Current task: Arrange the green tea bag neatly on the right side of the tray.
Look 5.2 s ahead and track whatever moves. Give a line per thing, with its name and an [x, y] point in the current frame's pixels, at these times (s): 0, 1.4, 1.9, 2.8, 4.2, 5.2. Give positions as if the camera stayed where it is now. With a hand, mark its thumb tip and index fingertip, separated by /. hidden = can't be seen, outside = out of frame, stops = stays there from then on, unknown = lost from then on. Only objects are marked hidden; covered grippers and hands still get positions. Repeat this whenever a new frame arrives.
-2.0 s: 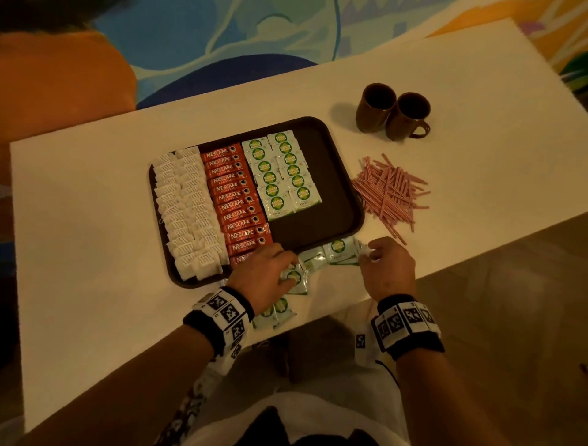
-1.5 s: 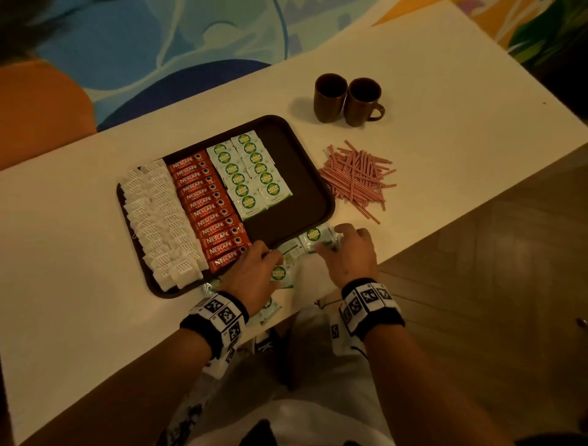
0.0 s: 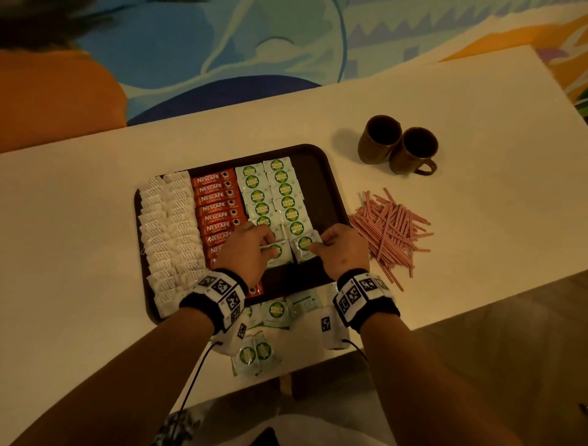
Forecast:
green tea bag: [245, 357] [245, 357] [245, 357] [249, 354] [279, 268] [278, 264]
green tea bag: [266, 352] [266, 352] [266, 352] [268, 346] [311, 262] [305, 257]
left hand: [277, 251]/[273, 245] [271, 249]/[266, 238] [253, 279]/[252, 267] [237, 360]/[255, 322] [277, 270]/[275, 259] [273, 269]/[269, 258]
right hand: [311, 243]/[321, 241] [306, 237]/[321, 243] [303, 263]/[309, 262] [253, 369]/[274, 331] [311, 260]/[321, 247] [307, 253]/[317, 240]

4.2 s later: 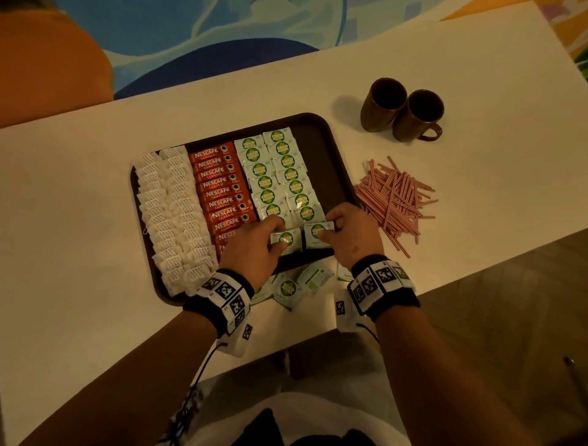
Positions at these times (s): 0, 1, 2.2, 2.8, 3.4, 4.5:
green tea bag: [288, 291] [288, 291] [288, 291] [288, 291] [288, 291] [287, 314]
green tea bag: [315, 277] [315, 277] [315, 277] [315, 277] [315, 277] [318, 291]
left hand: [285, 243]/[283, 232] [281, 242]/[276, 232] [279, 237]/[277, 217] [292, 230]/[294, 204] [273, 237]/[271, 208] [289, 308]/[284, 301]
right hand: [319, 231]/[328, 218] [313, 226]/[323, 212] [311, 228]/[313, 200] [315, 229]/[320, 201] [319, 229]/[327, 205] [313, 300]/[321, 285]

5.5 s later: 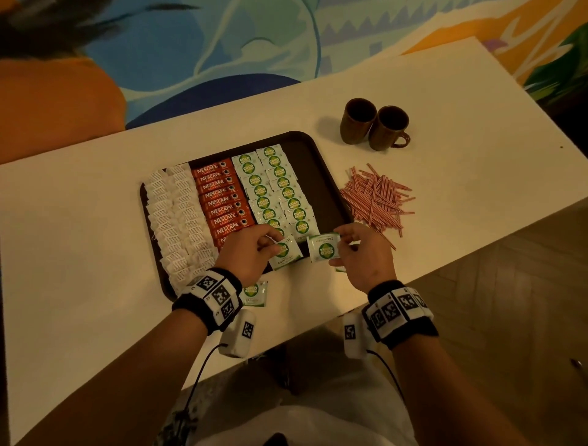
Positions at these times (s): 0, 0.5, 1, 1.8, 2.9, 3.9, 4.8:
green tea bag: [324, 247] [327, 236] [310, 227] [308, 237] stops
left hand: [279, 247]/[282, 240] [280, 235]/[284, 227] [281, 235]/[287, 230] [279, 241]/[282, 234] [265, 227]/[265, 215] [258, 209]/[259, 197] [260, 189]/[250, 167]
right hand: [341, 243]/[335, 232] [321, 221]/[327, 206] [302, 229]/[305, 229] [312, 234]/[304, 218] [302, 195]/[307, 187] [283, 157]/[284, 157] [279, 149]/[283, 151]

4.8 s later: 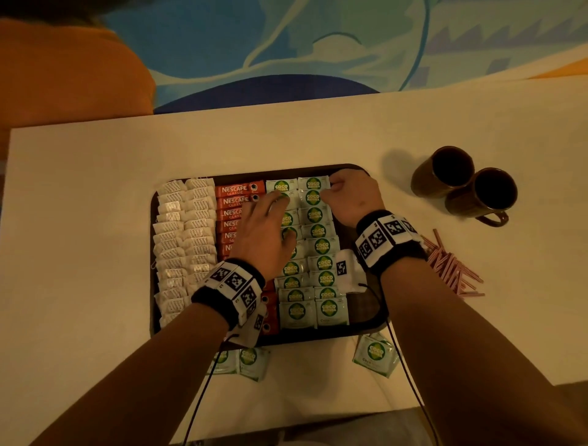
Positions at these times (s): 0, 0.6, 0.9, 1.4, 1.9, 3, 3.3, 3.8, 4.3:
green tea bag: [252, 360] [252, 360] [252, 360] [252, 365] [277, 363] [337, 312] stops
green tea bag: [223, 360] [223, 360] [223, 360] [230, 367] [236, 382] [305, 320] [303, 318] [301, 319] [298, 320]
left hand: [289, 234]/[285, 202] [270, 255]/[273, 239] [245, 308]/[257, 301] [226, 373]/[238, 356] [236, 392]/[237, 364] [302, 318]/[302, 309] [300, 315]/[303, 303] [329, 328]/[336, 315] [365, 360]/[377, 342]
right hand: [326, 189]/[331, 190] [338, 231]/[340, 222] [309, 308]/[306, 306] [243, 378]/[253, 361] [277, 378]/[281, 364] [346, 314]/[348, 298] [343, 313]/[348, 293] [394, 340]/[397, 327] [371, 366]/[397, 349]

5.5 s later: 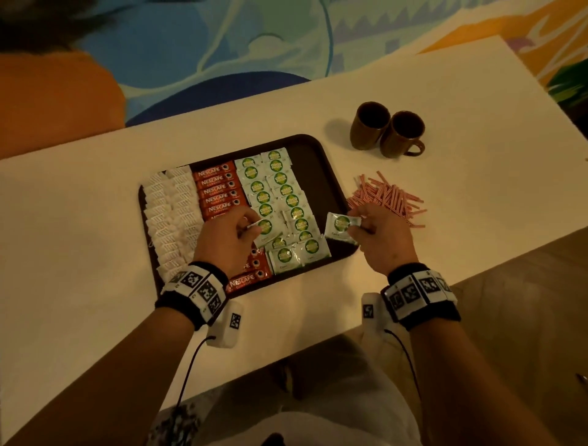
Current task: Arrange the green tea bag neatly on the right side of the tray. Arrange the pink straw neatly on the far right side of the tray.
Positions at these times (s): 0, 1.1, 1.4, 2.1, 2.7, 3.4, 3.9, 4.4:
green tea bag: [342, 226] [305, 227] stops
green tea bag: [266, 229] [277, 233] stops
bunch of pink straws: [383, 197] [383, 197] [383, 197] [383, 197] [383, 197] [385, 194] [384, 195] [383, 131]
left hand: [258, 226]/[259, 220] [269, 228]/[269, 222] [267, 226]/[266, 220] [274, 246]/[280, 236] [375, 216]/[386, 201] [375, 202]/[385, 190] [373, 196]/[378, 173] [359, 166]/[370, 189]
right hand: [352, 229]/[349, 215] [311, 223]/[315, 206] [312, 224]/[317, 210] [378, 246]/[391, 227] [378, 224]/[404, 197] [393, 207]/[392, 193] [398, 211]/[398, 194] [382, 144]/[371, 133]

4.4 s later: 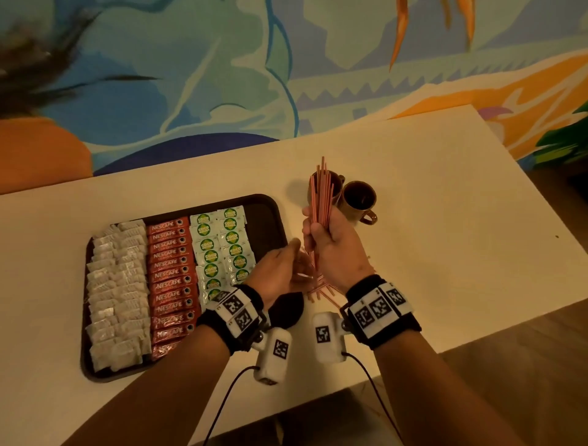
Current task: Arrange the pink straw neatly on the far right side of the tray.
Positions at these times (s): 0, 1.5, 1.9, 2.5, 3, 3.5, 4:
bunch of pink straws: [321, 207] [226, 224] [218, 227] [208, 219] [205, 217] [215, 225] [224, 231]
left hand: [296, 240]/[310, 262] [226, 214]/[243, 210] [224, 227]/[233, 231] [209, 218]/[219, 216] [208, 222]/[218, 217] [218, 237]/[226, 239] [231, 242]/[238, 238]
right hand: [314, 223]/[303, 212] [228, 245]/[224, 228] [219, 250]/[213, 240] [220, 254]/[208, 246] [226, 236]/[216, 241] [232, 222]/[225, 191] [231, 222]/[223, 193]

